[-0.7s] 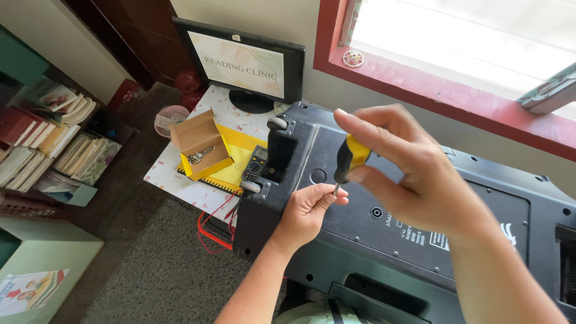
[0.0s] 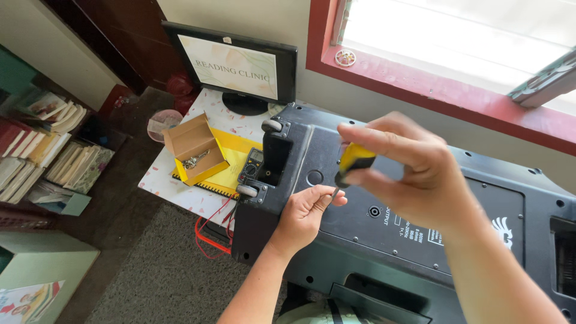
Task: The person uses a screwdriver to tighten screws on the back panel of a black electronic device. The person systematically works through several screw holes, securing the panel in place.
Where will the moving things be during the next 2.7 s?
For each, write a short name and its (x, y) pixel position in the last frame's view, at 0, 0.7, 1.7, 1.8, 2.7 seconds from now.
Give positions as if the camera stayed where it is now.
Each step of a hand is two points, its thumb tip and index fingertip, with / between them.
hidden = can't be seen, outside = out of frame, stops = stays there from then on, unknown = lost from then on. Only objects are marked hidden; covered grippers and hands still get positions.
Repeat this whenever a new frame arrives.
yellow and black screwdriver: (349, 167) (351, 166) (353, 169) (351, 167) (225, 231)
left hand: (332, 196)/(339, 195) (332, 198)/(341, 197) (334, 199)/(340, 200) (337, 202)/(342, 202) (222, 259)/(233, 265)
right hand: (345, 178)/(343, 132) (332, 179)/(340, 132) (340, 178)/(361, 143) (338, 179)/(356, 142) (288, 294)/(280, 252)

